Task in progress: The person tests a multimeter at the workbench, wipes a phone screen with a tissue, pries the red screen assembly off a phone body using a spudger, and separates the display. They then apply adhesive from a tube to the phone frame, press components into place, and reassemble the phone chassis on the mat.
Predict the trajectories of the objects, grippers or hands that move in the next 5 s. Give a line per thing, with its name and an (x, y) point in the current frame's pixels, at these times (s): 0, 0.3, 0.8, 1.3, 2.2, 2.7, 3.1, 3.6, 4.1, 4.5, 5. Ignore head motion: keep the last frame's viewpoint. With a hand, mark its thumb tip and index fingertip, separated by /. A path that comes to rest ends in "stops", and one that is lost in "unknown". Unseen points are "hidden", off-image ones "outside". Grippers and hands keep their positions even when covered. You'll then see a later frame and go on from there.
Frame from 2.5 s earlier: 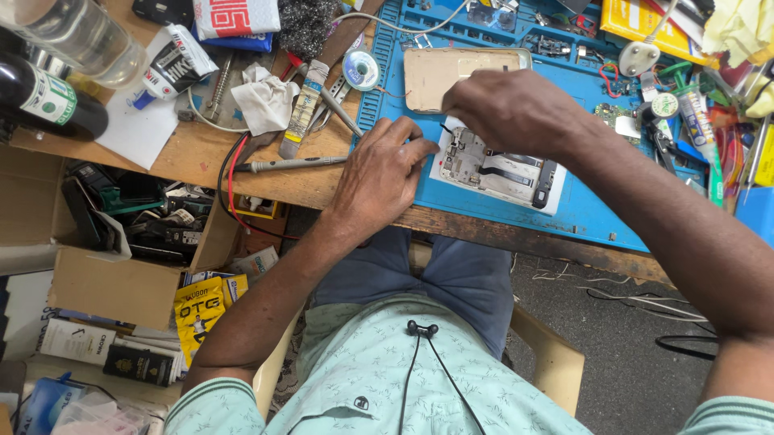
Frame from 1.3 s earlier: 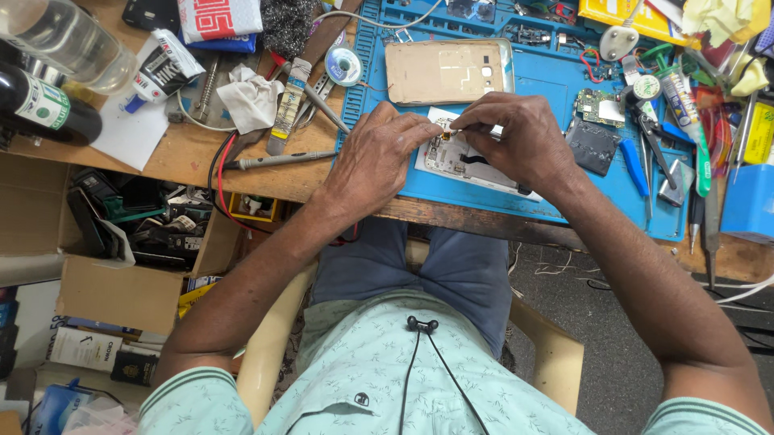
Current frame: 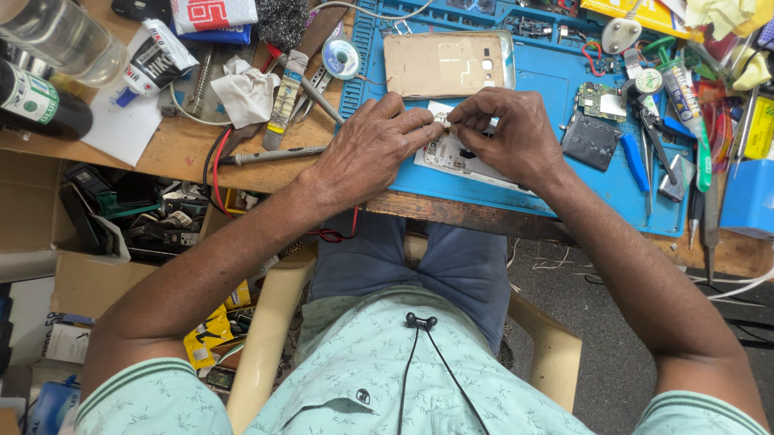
phone chassis with display: (457, 155) (454, 155) (459, 153) (457, 153) (450, 150) (448, 153) (446, 149) (483, 152) stops
left hand: (409, 146)/(437, 125) (408, 147)/(438, 124) (411, 147)/(442, 125) (408, 142)/(443, 127) (399, 137)/(435, 121) (412, 143)/(433, 122) (391, 121)/(427, 108) (408, 137)/(444, 130) (399, 140)/(442, 130) (421, 127)/(448, 121) (437, 131)/(435, 121)
right hand: (457, 130)/(452, 117) (456, 132)/(451, 119) (466, 138)/(461, 127) (473, 142)/(464, 132) (460, 160)/(448, 136) (460, 166)/(446, 136) (457, 167)/(446, 136) (516, 143)/(509, 115) (547, 190)/(556, 162) (532, 173)/(539, 146) (527, 170)/(539, 146)

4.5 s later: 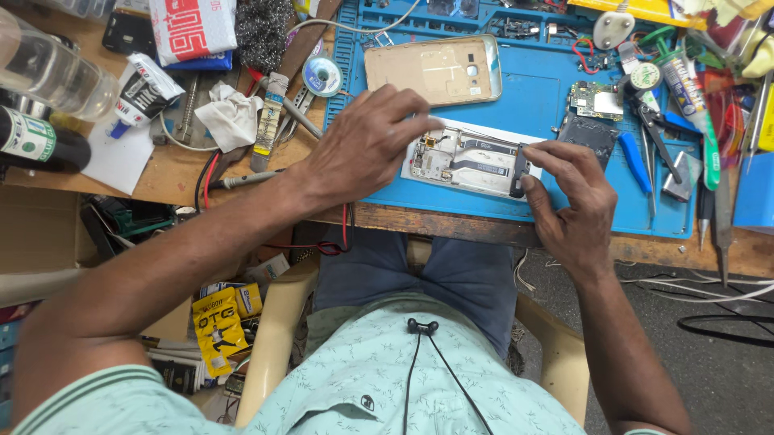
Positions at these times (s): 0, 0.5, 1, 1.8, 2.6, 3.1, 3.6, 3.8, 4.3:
phone chassis with display: (472, 158) (473, 162) (456, 161) (441, 160) (471, 157) (468, 149) (477, 152) stops
white paper sheet: (484, 130) (484, 130) (484, 130) (484, 130) (467, 123) (464, 119) (493, 123) stops
green phone motherboard: (596, 100) (596, 100) (596, 100) (596, 100) (596, 100) (596, 100) (587, 97) (584, 95) (616, 82)
left hand: (409, 137)/(436, 130) (427, 139)/(423, 130) (423, 142)/(422, 132) (419, 139)/(421, 129) (399, 181)/(409, 147) (397, 184)/(411, 139) (393, 220)/(397, 182) (396, 228)/(398, 187) (416, 207)/(419, 171)
right hand: (526, 178)/(531, 151) (521, 174)/(531, 150) (468, 190)/(466, 147) (446, 193)/(437, 136) (493, 194)/(500, 120) (481, 189)/(494, 123) (610, 127)/(607, 90) (598, 119)/(590, 71) (621, 88)/(622, 79)

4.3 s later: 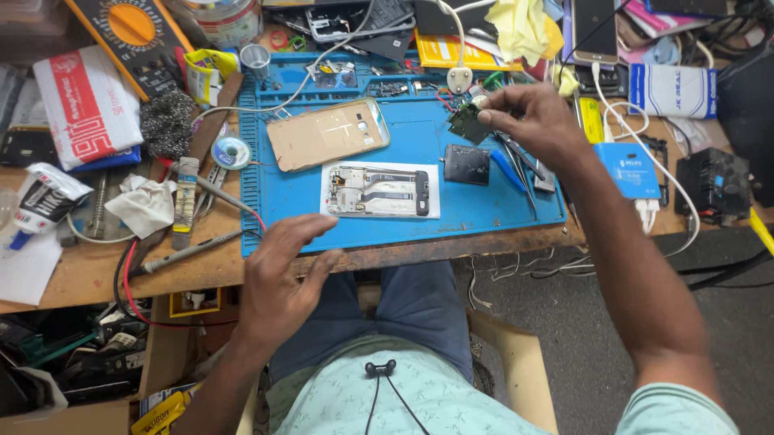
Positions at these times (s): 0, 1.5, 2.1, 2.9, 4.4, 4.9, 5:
white paper sheet: (385, 166) (385, 166) (385, 166) (374, 170) (337, 199) stops
green phone motherboard: (474, 118) (402, 176) (403, 192) (417, 172) (385, 144) (374, 182) (373, 183)
thin small metal strip: hidden hidden (416, 128) (410, 151) (410, 151) hidden hidden
left hand: (337, 251)/(330, 218) (406, 188)/(403, 172) (404, 196)/(402, 178) (335, 221)/(320, 187) (440, 244)/(425, 187) (456, 256)/(441, 195) (455, 257)/(441, 195)
right hand: (479, 123)/(478, 116) (419, 175)/(419, 168) (424, 138)/(425, 141) (439, 172)/(441, 164) (394, 132)/(384, 122) (375, 162)/(364, 156) (372, 163)/(363, 157)

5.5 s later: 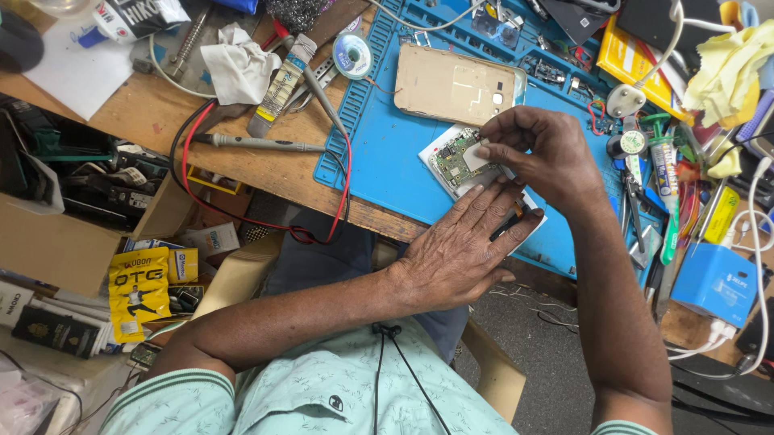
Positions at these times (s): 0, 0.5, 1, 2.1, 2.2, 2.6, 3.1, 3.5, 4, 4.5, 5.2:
phone chassis with display: (479, 179) (474, 180) (487, 195) (477, 195) (477, 196) (476, 198) (479, 199) (486, 189) (485, 185) (484, 186) (499, 171)
white paper sheet: (435, 164) (433, 164) (456, 205) (456, 205) (456, 205) (456, 205) (456, 205) (456, 205) (456, 205) (456, 205) (507, 102)
green phone motherboard: (464, 161) (461, 161) (465, 154) (458, 156) (458, 157) (458, 156) (459, 158) (461, 157) (460, 152) (458, 153) (499, 130)
left hand: (510, 276)/(540, 213) (509, 277)/(539, 214) (418, 199)/(455, 174) (397, 193)/(432, 163) (397, 190)/(433, 158) (405, 180)/(433, 151) (402, 184)/(436, 158) (403, 181)/(435, 154) (399, 176)/(440, 153) (403, 179)/(440, 157) (465, 145)/(471, 113)
right hand: (481, 152)/(488, 139) (473, 161)/(482, 133) (471, 160)/(477, 135) (468, 167)/(467, 146) (469, 167)/(467, 145) (469, 168)/(468, 146) (466, 169)/(467, 150) (503, 145)/(503, 131) (479, 145)/(485, 137) (466, 150)/(482, 139) (523, 131)/(527, 128)

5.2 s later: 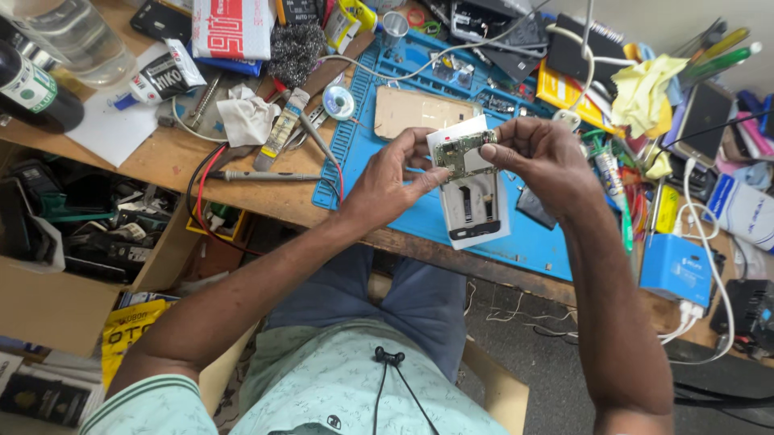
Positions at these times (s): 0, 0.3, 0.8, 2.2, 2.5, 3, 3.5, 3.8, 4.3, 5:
phone chassis with display: (469, 187) (471, 187) (487, 179) (465, 195) (467, 194) (455, 196) stops
white paper sheet: (464, 128) (470, 132) (443, 160) (390, 229) stops
green phone motherboard: (464, 155) (470, 159) (495, 149) (473, 162) (476, 164) (466, 158) stops
left hand: (438, 168)/(440, 143) (436, 134)/(452, 150) (413, 123)/(411, 139) (464, 153)/(464, 150) (468, 161)/(469, 155) (462, 146)/(459, 151) (460, 147)/(457, 150) (463, 154)/(457, 151) stops
right hand: (484, 154)/(488, 152) (490, 157)/(498, 155) (515, 148)/(520, 141) (487, 166)/(488, 159) (492, 164)/(493, 163) (493, 157)/(500, 135) (493, 166)/(486, 146) (499, 143)/(486, 146) (484, 152)/(484, 148) (485, 152)/(484, 144)

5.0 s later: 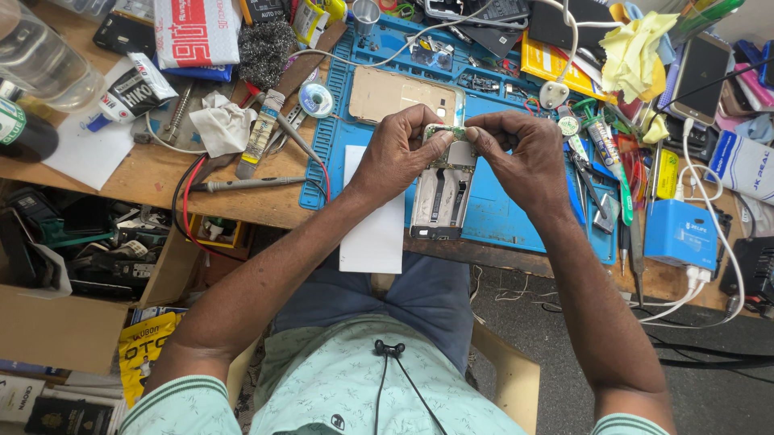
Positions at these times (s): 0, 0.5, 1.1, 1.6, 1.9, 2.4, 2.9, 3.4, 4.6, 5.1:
phone chassis with display: (445, 182) (443, 183) (448, 179) (453, 172) (456, 172) (473, 172) (478, 169) (448, 187) (428, 190) (427, 193)
white paper sheet: (373, 226) (373, 226) (373, 226) (373, 226) (373, 226) (373, 226) (407, 192) (411, 197) (419, 212) (419, 212)
green phone motherboard: (452, 146) (451, 147) (457, 146) (461, 139) (460, 137) (476, 133) (480, 130) (425, 159) (413, 164) (412, 162)
left hand: (450, 138)/(446, 137) (449, 138)/(447, 137) (450, 141)/(448, 135) (446, 140)/(446, 134) (443, 132)/(445, 131) (376, 151)/(388, 123) (387, 228)/(423, 202) (366, 199)/(388, 169) (379, 204)/(401, 175) (379, 203)/(403, 174)
right hand: (471, 134)/(470, 125) (470, 135)/(470, 126) (468, 149)/(470, 135) (476, 149)/(480, 135) (478, 142)/(479, 135) (496, 135)/(497, 128) (503, 130)/(507, 125) (443, 152)/(438, 144) (437, 201)/(417, 181) (427, 195)/(416, 180)

